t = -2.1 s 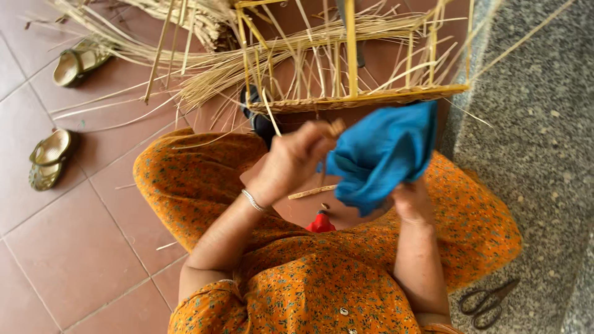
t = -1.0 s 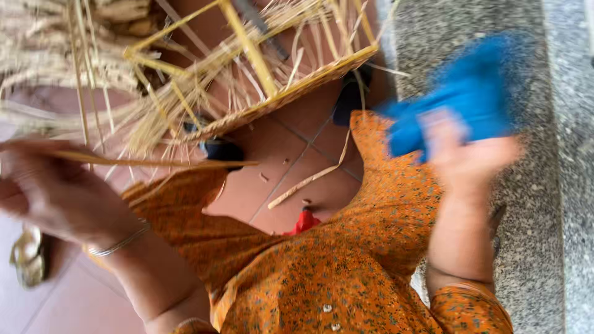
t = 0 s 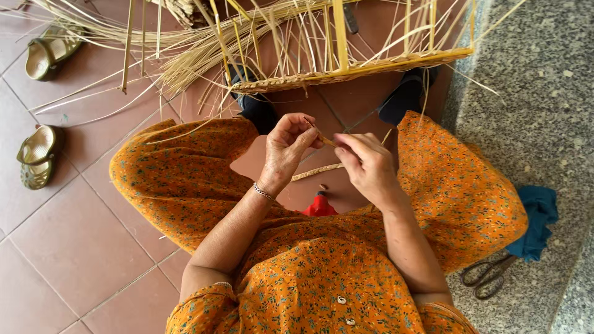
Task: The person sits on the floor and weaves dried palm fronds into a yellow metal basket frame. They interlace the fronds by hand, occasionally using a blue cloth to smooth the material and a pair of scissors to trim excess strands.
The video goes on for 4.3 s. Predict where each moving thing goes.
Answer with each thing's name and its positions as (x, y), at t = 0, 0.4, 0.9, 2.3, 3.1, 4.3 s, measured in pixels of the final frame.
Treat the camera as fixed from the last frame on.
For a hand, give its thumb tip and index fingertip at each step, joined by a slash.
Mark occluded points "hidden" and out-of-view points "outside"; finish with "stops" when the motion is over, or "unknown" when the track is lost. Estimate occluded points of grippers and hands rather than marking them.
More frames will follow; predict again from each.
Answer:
dried palm frond strip: (327, 141) (309, 140) (295, 141) (317, 100) (320, 103) (323, 116)
yellow metal basket frame: (342, 39) (342, 39) (342, 39) (358, 47) (358, 48) (353, 46)
left hand: (311, 129)/(310, 121) (294, 116)/(296, 120) (269, 107)/(272, 109) (313, 97)/(315, 94) (314, 100)/(319, 94) (310, 92)/(315, 80)
right hand: (343, 151)/(344, 137) (318, 154)/(320, 152) (333, 166)/(334, 169) (320, 100)/(323, 105) (319, 101)/(322, 105) (322, 116)/(326, 110)

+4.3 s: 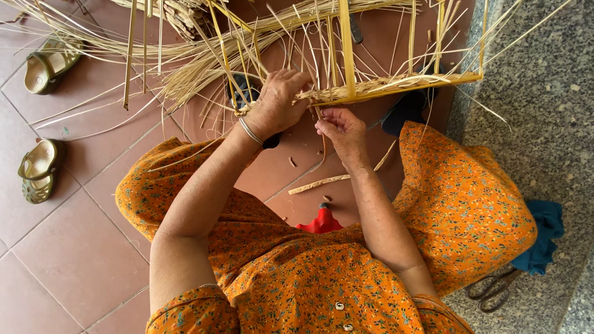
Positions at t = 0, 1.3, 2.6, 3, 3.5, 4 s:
dried palm frond strip: (320, 122) (339, 138) (338, 153) (349, 148) (328, 140) (271, 146)
thin palm frond sliver: hidden hidden hidden hidden (339, 173) (355, 159)
left hand: (307, 100)/(312, 88) (333, 166)/(334, 159) (328, 159)/(326, 155) (330, 162)/(328, 159) (301, 143)/(307, 142) (259, 139)/(265, 139)
right hand: (319, 123)/(323, 116) (341, 158)/(342, 156) (336, 160)/(334, 155) (339, 158)/(337, 153) (364, 147)/(360, 145) (371, 144)/(377, 139)

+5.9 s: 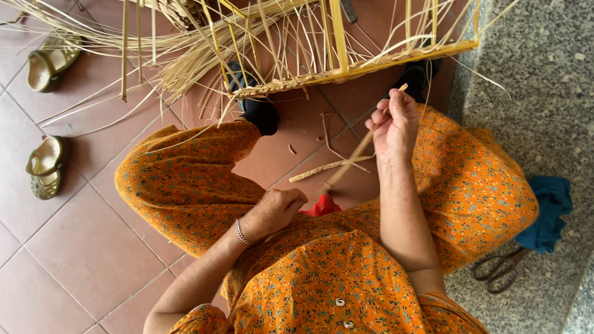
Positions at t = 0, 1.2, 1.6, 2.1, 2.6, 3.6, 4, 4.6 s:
dried palm frond strip: (364, 143) (313, 98) (313, 96) (310, 95) (319, 109) (311, 93) (306, 95) (303, 106)
left hand: (307, 198)/(307, 193) (308, 88)/(307, 88) (305, 87)/(306, 87) (305, 94)/(305, 91) (306, 92)/(302, 90) (309, 94)/(302, 84) (311, 92)/(306, 71) (310, 95)/(310, 82)
right hand: (391, 93)/(388, 95) (315, 96)/(314, 100) (312, 97)/(313, 100) (312, 97)/(312, 99) (316, 111)/(319, 104) (324, 104)/(327, 110) (312, 103)/(315, 115) (317, 99)/(318, 99)

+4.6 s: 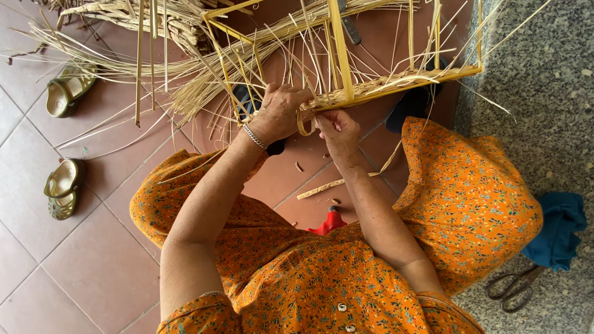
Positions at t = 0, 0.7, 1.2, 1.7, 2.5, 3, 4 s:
dried palm frond strip: (305, 122) (299, 120) (309, 104) (309, 112) (311, 116) (311, 110) (313, 106)
left hand: (312, 112)/(311, 100) (302, 96)/(303, 90) (322, 104)/(323, 102) (316, 109)/(307, 97) (315, 108)/(321, 108) (313, 106)/(319, 93) (313, 114)/(322, 103)
right hand: (319, 115)/(320, 116) (318, 113)/(323, 116) (320, 116)/(328, 117) (319, 117)/(327, 119) (321, 116)/(326, 115) (330, 127)/(333, 130) (321, 110)/(321, 111)

